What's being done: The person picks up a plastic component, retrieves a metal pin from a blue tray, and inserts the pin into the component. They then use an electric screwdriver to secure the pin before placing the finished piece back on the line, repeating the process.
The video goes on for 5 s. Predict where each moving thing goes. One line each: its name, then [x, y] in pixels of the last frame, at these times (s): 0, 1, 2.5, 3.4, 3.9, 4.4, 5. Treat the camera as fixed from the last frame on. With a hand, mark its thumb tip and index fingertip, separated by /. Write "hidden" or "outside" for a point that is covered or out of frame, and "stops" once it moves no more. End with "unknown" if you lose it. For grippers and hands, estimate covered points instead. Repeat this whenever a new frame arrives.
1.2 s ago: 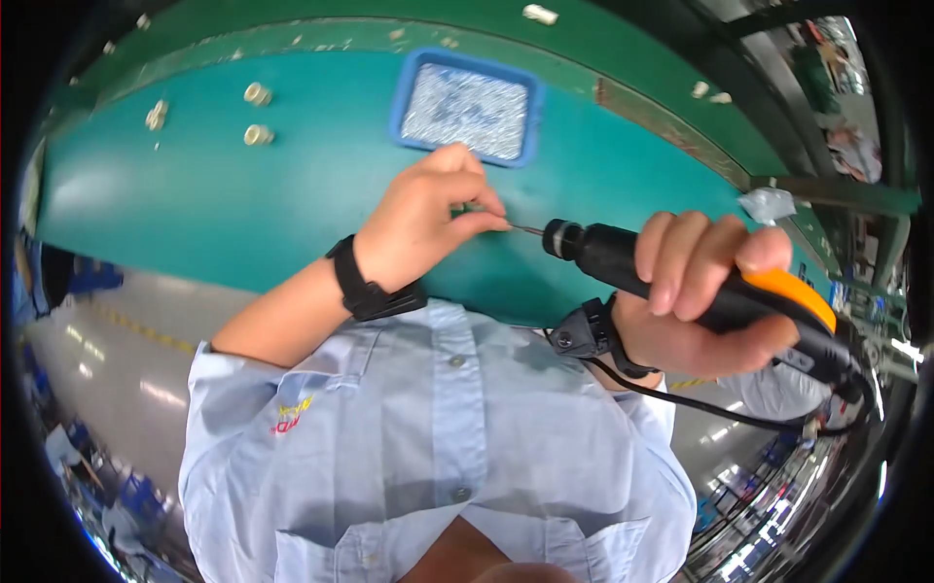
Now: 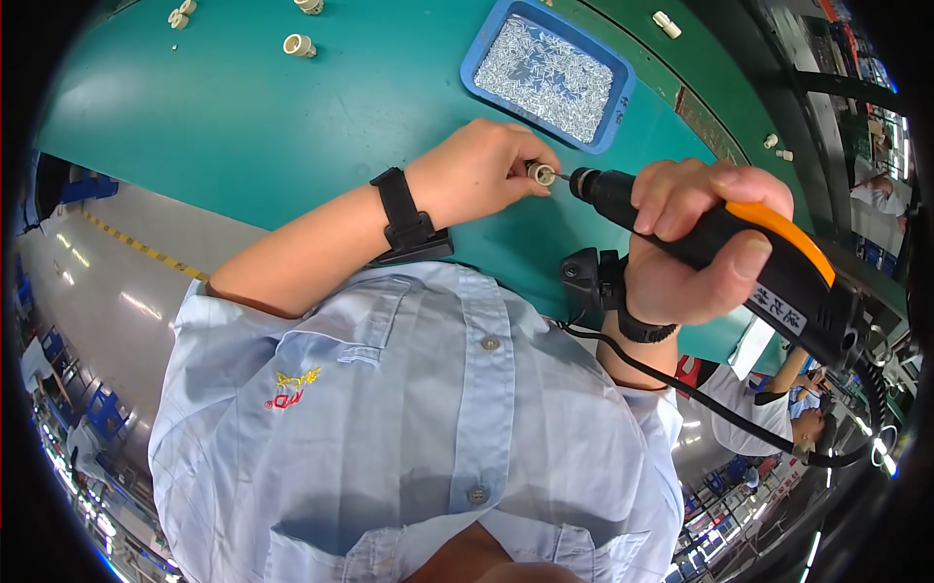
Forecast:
black and orange electric screwdriver: [730, 251] [762, 300] [735, 337] [738, 301] [727, 264] [721, 252] [760, 350]
cream cylindrical plastic component: [543, 175] [551, 177] [551, 177] [551, 177] [549, 185] [548, 189] [591, 9]
small silver metal pin: hidden hidden [560, 218] [575, 208] [575, 193] hidden hidden
left hand: [542, 191]/[551, 172] [548, 159]/[558, 137] [543, 218]/[549, 209] [545, 202]/[555, 176] [528, 192]/[550, 173] [530, 194]/[551, 177] [587, 29]/[585, 4]
right hand: [764, 265]/[729, 168] [811, 381]/[803, 274] [783, 436]/[791, 332] [796, 389]/[788, 259] [769, 282]/[740, 183] [729, 224]/[698, 174] [795, 404]/[799, 328]

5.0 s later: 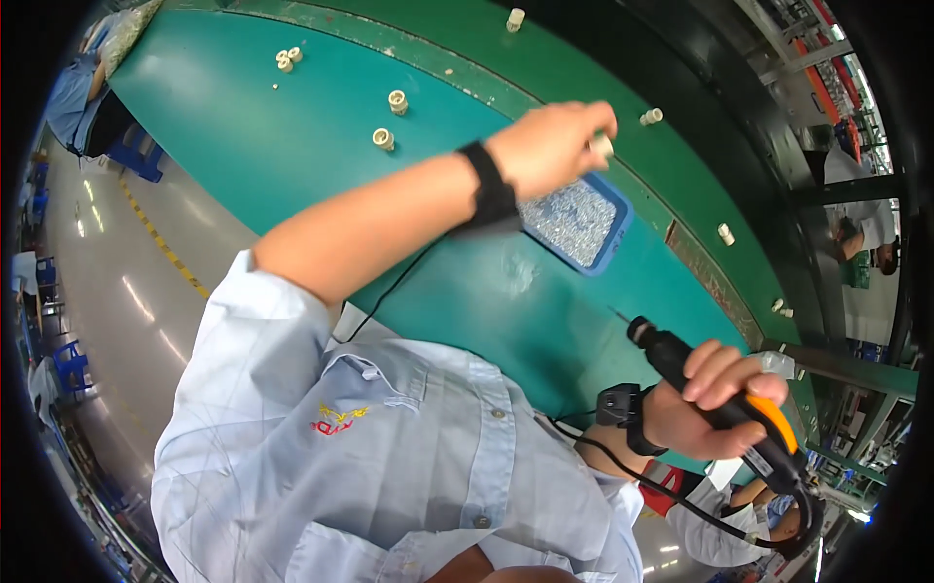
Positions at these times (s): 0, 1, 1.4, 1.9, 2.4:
black and orange electric screwdriver: [718, 401] [740, 398] [732, 393] stops
cream cylindrical plastic component: [600, 146] [650, 91] stops
cream cylindrical plastic component: [515, 20] [570, 51] [528, 280] stops
left hand: [598, 161]/[599, 140] [573, 66]/[575, 57] [521, 299]/[542, 281] [543, 227]/[560, 206] [550, 199]/[552, 190]
right hand: [757, 440]/[753, 378] [747, 411]/[734, 361] [719, 385]/[714, 339] [720, 390]/[714, 346] [726, 392]/[716, 346]

